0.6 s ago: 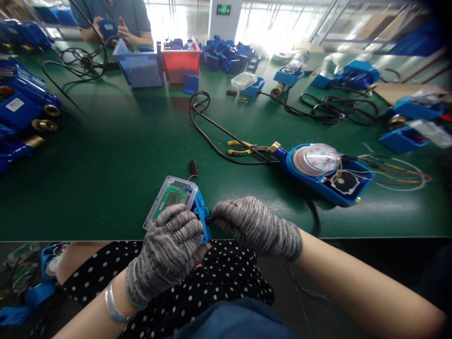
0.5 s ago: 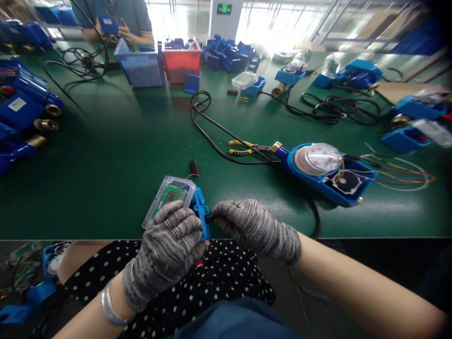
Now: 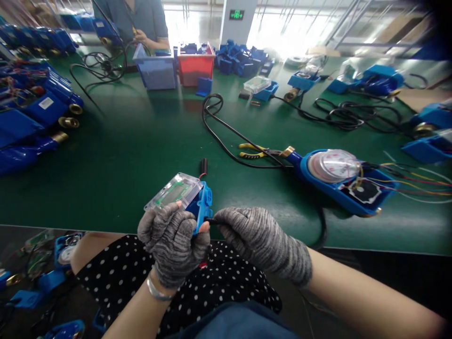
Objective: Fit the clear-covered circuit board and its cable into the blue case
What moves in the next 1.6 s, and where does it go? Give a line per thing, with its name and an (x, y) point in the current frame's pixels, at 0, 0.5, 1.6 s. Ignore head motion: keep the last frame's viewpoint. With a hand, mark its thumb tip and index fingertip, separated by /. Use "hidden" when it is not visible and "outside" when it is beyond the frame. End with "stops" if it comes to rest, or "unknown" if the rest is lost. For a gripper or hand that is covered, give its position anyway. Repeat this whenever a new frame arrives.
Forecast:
blue case with clear-covered circuit board: (185, 201) (195, 196) (187, 195)
left hand: (204, 223)/(200, 226) (199, 210)/(193, 220) (198, 169)/(201, 168)
right hand: (221, 225)/(215, 220) (220, 224)/(210, 218) (214, 192)/(204, 190)

